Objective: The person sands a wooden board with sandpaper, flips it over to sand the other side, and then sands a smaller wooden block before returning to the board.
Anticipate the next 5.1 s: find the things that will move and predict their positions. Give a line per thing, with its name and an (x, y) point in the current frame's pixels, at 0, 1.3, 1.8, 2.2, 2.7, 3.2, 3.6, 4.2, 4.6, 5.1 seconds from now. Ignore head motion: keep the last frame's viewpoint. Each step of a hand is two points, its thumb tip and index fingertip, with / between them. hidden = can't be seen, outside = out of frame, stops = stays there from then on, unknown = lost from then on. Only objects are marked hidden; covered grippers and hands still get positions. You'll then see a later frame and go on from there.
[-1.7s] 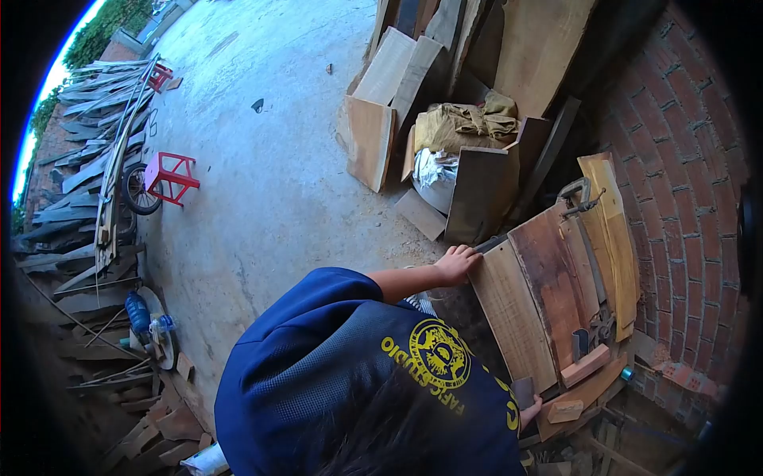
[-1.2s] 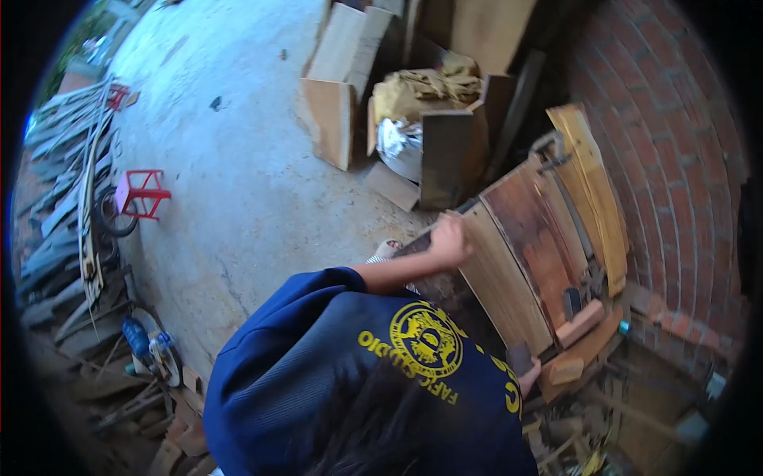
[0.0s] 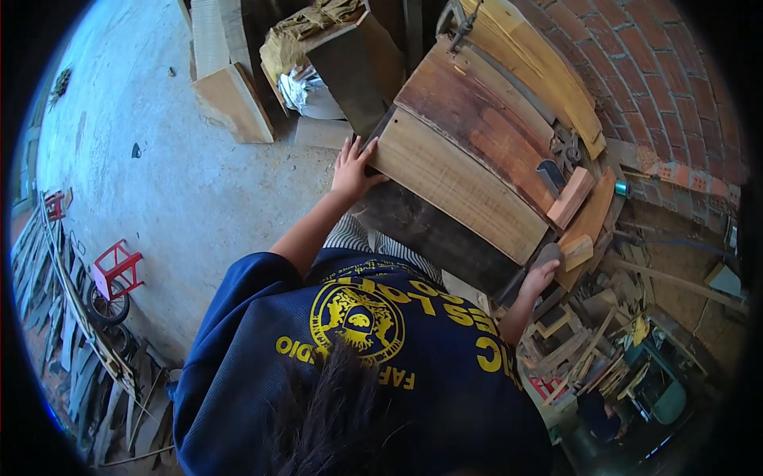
folded sandpaper with blue backing: (546, 258) (427, 150) (469, 180) (536, 230) (488, 191) (405, 162) (508, 216) (522, 243) (462, 207) (436, 190)
right hand: (554, 258)/(545, 255) (405, 151)/(426, 131) (443, 166)/(464, 152) (513, 212)/(530, 202) (458, 186)/(477, 166) (379, 171)/(387, 147) (482, 196)/(504, 189) (502, 222)/(521, 216) (435, 207)/(450, 189) (416, 190)/(433, 171)

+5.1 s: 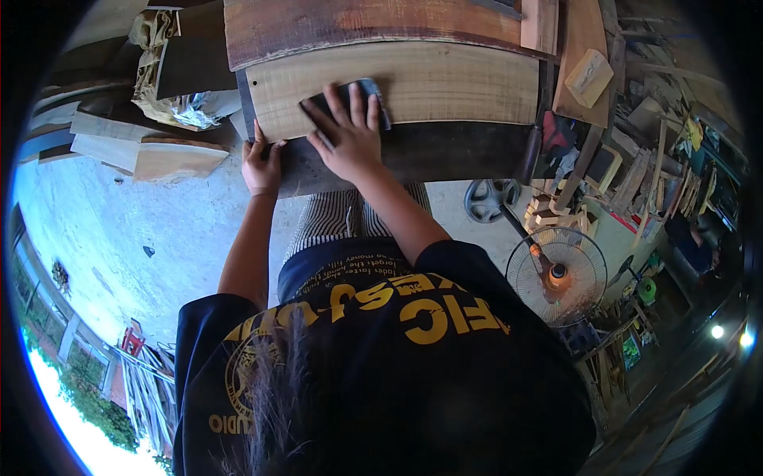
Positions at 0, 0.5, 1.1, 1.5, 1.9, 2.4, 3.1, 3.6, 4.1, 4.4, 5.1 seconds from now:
folded sandpaper with blue backing: (346, 113) (455, 88) (441, 84) (501, 99) (404, 100) (423, 101) (455, 99) (422, 100) (380, 112) (437, 146) (511, 155)
left hand: (283, 141)/(256, 119) (284, 141)/(257, 120) (284, 142)/(258, 120) (284, 140)/(258, 119) (340, 205)/(331, 186) (418, 194)/(409, 182) (374, 205)/(373, 192) (359, 227)/(357, 210) (311, 197)/(307, 195) (293, 148)/(240, 120) (296, 141)/(252, 113)
right hand: (323, 131)/(325, 97) (411, 93)/(433, 65) (396, 91)/(419, 60) (463, 93)/(484, 70) (376, 109)/(395, 76) (386, 107)/(403, 77) (420, 102)/(439, 74) (392, 107)/(406, 76) (356, 130)/(370, 95) (476, 132)/(437, 122) (517, 154)/(514, 142)

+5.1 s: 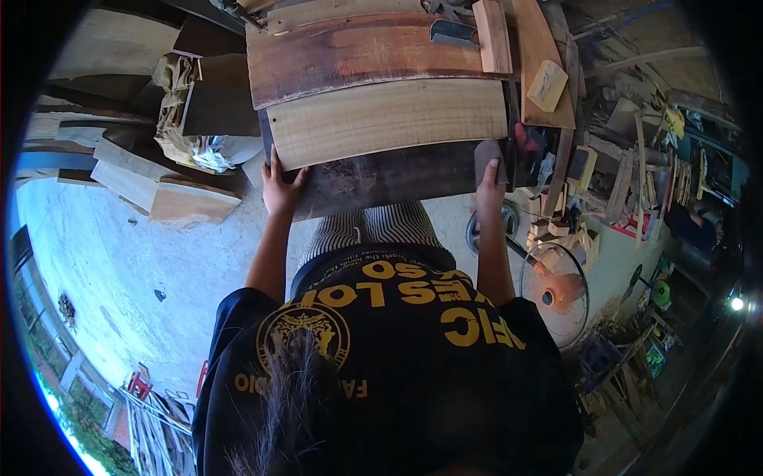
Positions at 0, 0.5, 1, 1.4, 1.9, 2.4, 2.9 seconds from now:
folded sandpaper with blue backing: (489, 163) (457, 142) (438, 150) (424, 158) (422, 161) (427, 158) (428, 158)
left hand: (308, 169)/(271, 145) (306, 170)/(272, 145) (305, 168)/(271, 144) (306, 168)/(271, 144) (307, 170)/(273, 146) (306, 170)/(270, 149) (351, 180)/(326, 141)
right hand: (492, 160)/(491, 153) (438, 139)/(448, 124) (424, 146)/(433, 132) (409, 154)/(424, 140) (406, 157)/(421, 141) (412, 159)/(420, 145) (412, 165)/(414, 158)

